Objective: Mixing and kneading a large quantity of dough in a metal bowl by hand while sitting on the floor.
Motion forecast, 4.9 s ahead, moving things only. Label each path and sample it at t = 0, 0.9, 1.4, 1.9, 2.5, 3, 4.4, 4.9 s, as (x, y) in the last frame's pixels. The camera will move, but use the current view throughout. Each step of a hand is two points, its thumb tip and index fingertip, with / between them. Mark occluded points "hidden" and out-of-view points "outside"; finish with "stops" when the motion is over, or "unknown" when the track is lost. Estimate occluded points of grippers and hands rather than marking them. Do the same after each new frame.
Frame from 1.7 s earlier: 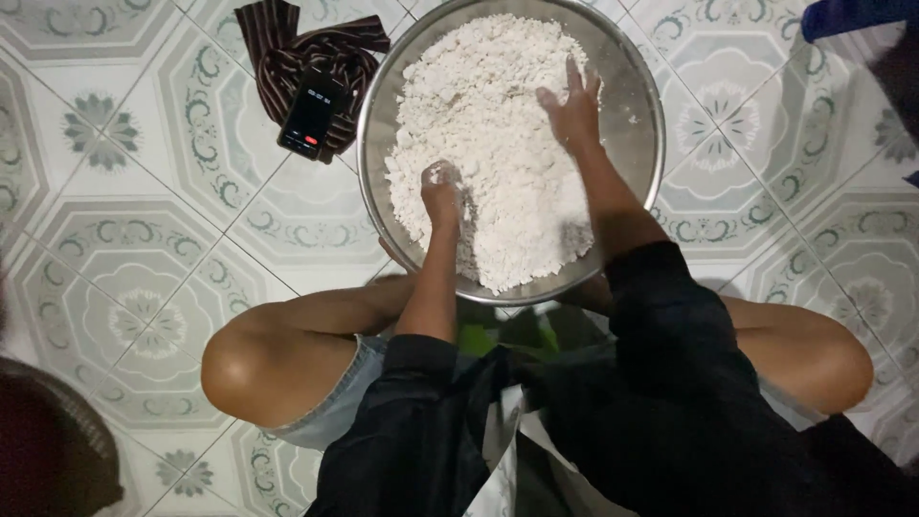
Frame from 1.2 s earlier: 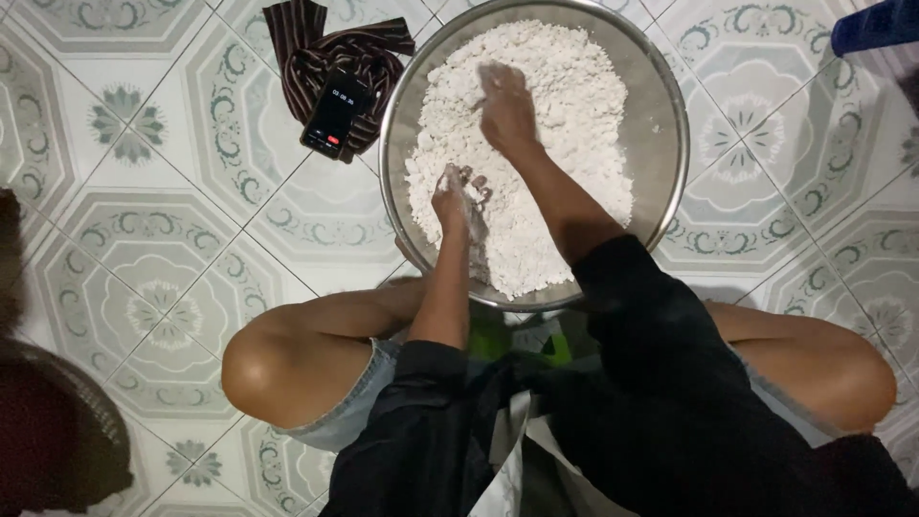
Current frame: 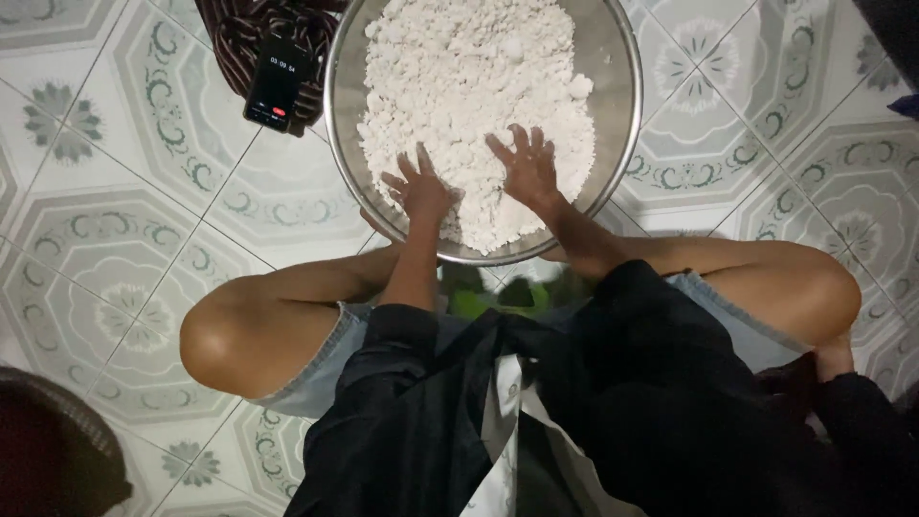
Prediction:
left hand: (456, 195)/(417, 146) (431, 124)/(427, 114) (446, 127)/(444, 100) (447, 115)/(472, 107) (443, 116)/(481, 119) (410, 107)/(438, 120) (419, 108)/(380, 90) (413, 134)/(384, 116)
right hand: (512, 160)/(485, 135) (560, 80)/(563, 81) (489, 129)/(487, 104) (460, 111)/(477, 87) (465, 67)/(476, 37) (473, 97)/(476, 84) (464, 186)/(474, 128) (461, 123)/(437, 74)

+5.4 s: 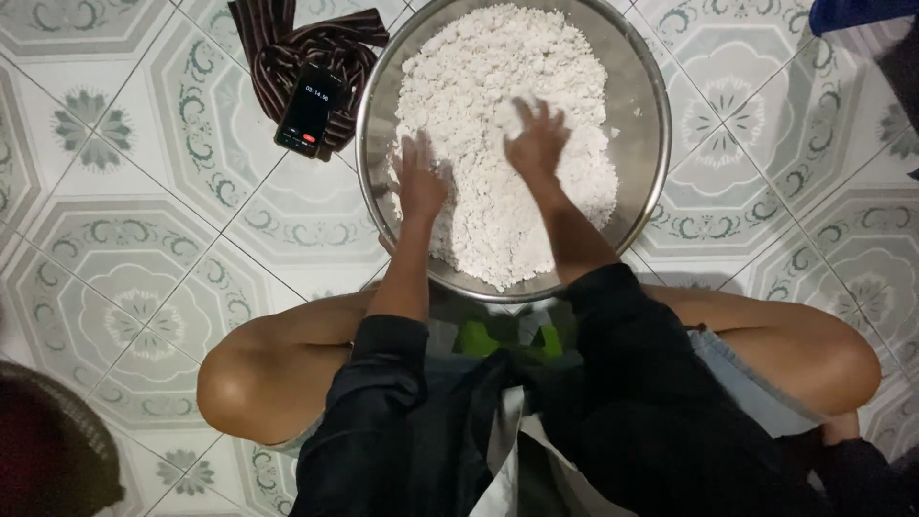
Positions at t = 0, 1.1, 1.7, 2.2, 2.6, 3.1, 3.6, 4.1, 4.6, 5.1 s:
white crumbly dough: (504, 136) (498, 146) (499, 138) (508, 159) (504, 140) (504, 150) (508, 136) (506, 144) (507, 136) (509, 144)
left hand: (449, 163)/(422, 136) (431, 154)/(442, 157) (450, 166)/(443, 163) (459, 181)/(445, 181) (487, 215)/(445, 158) (479, 208)/(450, 161) (455, 151)/(446, 161) (446, 143)/(408, 147) (459, 159)/(428, 128) (465, 159)/(434, 139)
right hand: (506, 140)/(512, 103) (473, 170)/(495, 121) (528, 195)/(527, 154) (489, 163)/(506, 111) (497, 220)/(503, 154) (499, 207)/(502, 161) (518, 125)/(535, 130) (484, 95)/(510, 45) (460, 153)/(458, 125) (465, 72)/(485, 22)

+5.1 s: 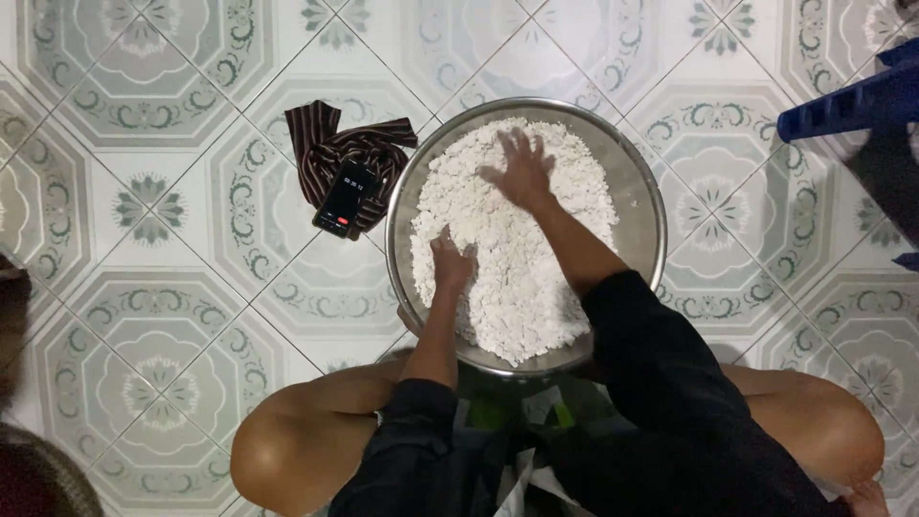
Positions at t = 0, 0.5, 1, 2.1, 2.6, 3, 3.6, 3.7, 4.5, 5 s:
white crumbly dough: (514, 233) (517, 225) (514, 224) (509, 234) (511, 236) (509, 238) (508, 250) (510, 255) (504, 241) (502, 243)
left hand: (475, 244)/(447, 227) (480, 234)/(444, 221) (487, 246)/(462, 223) (478, 255)/(468, 229) (502, 245)/(483, 245) (493, 238)/(481, 254) (495, 239)/(501, 244) (491, 238)/(500, 240) (487, 225)/(509, 219) (487, 213)/(499, 212)
right hand: (476, 174)/(493, 136) (454, 222)/(462, 197) (494, 175)/(507, 147) (520, 248)/(522, 223) (509, 240)/(527, 235) (509, 239)/(521, 247) (511, 232)/(511, 215) (516, 234)/(507, 215) (527, 189)/(547, 174) (547, 238)/(543, 232)

